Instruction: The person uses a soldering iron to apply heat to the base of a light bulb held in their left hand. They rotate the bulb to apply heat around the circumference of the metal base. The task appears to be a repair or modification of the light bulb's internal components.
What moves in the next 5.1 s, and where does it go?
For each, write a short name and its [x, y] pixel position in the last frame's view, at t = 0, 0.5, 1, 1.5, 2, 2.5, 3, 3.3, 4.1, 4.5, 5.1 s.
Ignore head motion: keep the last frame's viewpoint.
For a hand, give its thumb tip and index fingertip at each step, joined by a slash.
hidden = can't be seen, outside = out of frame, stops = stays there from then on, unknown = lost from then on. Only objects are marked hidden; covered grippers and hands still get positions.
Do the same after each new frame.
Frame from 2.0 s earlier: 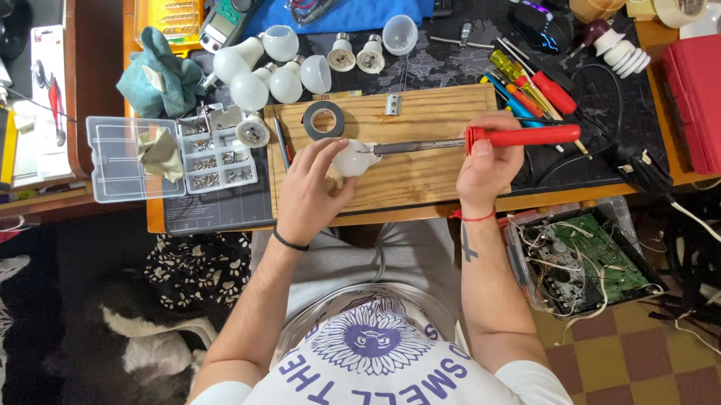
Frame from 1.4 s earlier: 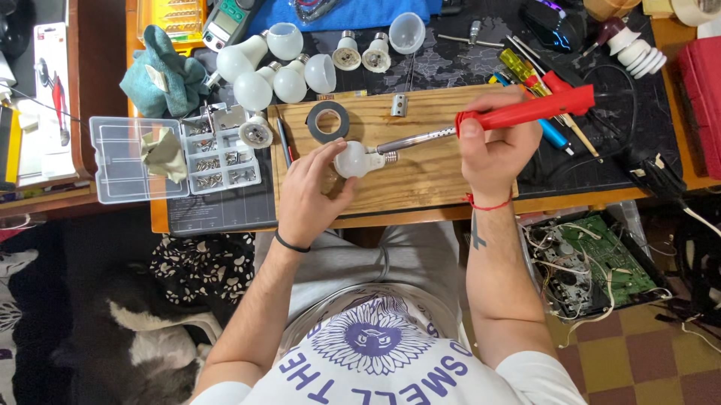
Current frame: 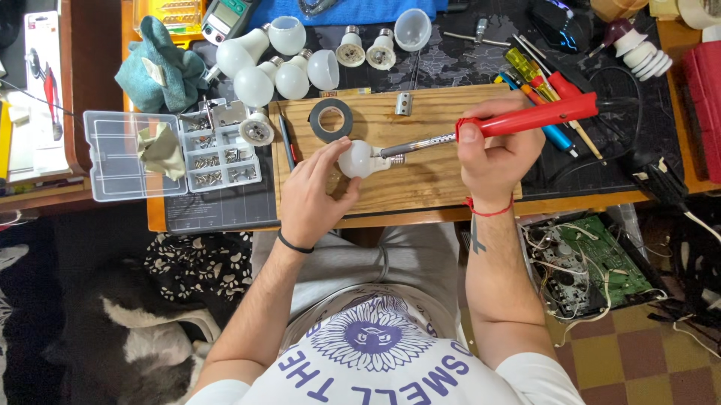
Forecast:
right hand: [463, 125]/[471, 119] [461, 125]/[469, 119] [453, 123]/[462, 118] [463, 129]/[470, 123] [457, 129]/[467, 125] [449, 128]/[462, 121] [458, 128]/[466, 123] [456, 129]/[465, 125] [466, 130]/[472, 125] [459, 129]/[467, 125] [452, 132]/[462, 128]

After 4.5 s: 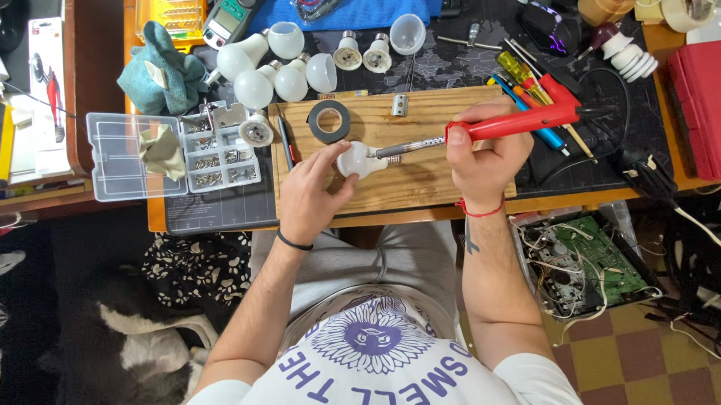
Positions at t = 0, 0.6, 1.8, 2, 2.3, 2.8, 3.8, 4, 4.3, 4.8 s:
red-handled soldering iron: [474, 130] [469, 133] [472, 137] [471, 136] [467, 134] [475, 139] [483, 139] [477, 141] [469, 141] [463, 141]
right hand: [453, 125]/[461, 123] [447, 129]/[456, 126] [450, 132]/[459, 129] [449, 130]/[458, 126] [442, 129]/[453, 126] [454, 134]/[462, 131] [461, 135]/[468, 128] [454, 136]/[465, 132] [447, 138]/[457, 133] [436, 138]/[448, 133]

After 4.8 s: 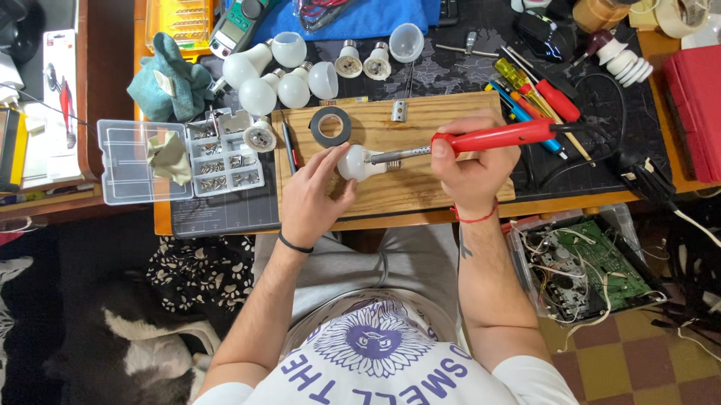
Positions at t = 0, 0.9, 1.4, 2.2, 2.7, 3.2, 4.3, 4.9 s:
right hand: [434, 140]/[445, 136] [439, 141]/[450, 135] [451, 137]/[460, 132] [435, 140]/[446, 135] [441, 141]/[452, 138] [433, 144]/[445, 139] [435, 142]/[448, 137] [443, 141]/[454, 138]

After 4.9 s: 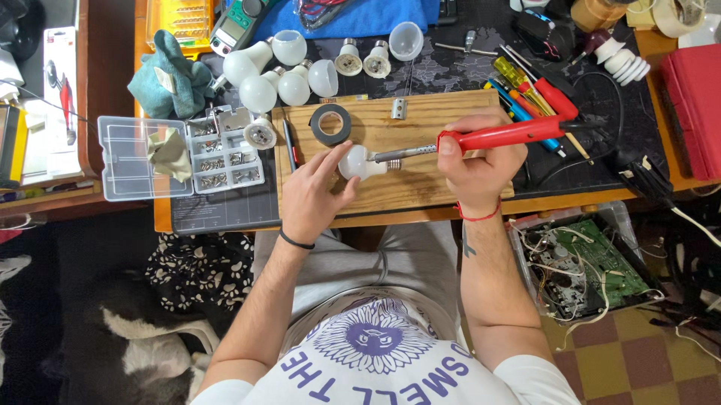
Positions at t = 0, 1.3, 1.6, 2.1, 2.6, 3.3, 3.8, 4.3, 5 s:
right hand: [443, 137]/[453, 134] [432, 140]/[446, 133] [425, 138]/[441, 134] [438, 140]/[450, 135] [433, 137]/[444, 133] [435, 143]/[448, 136] [429, 141]/[443, 136] [436, 140]/[447, 136] [436, 142]/[449, 138]

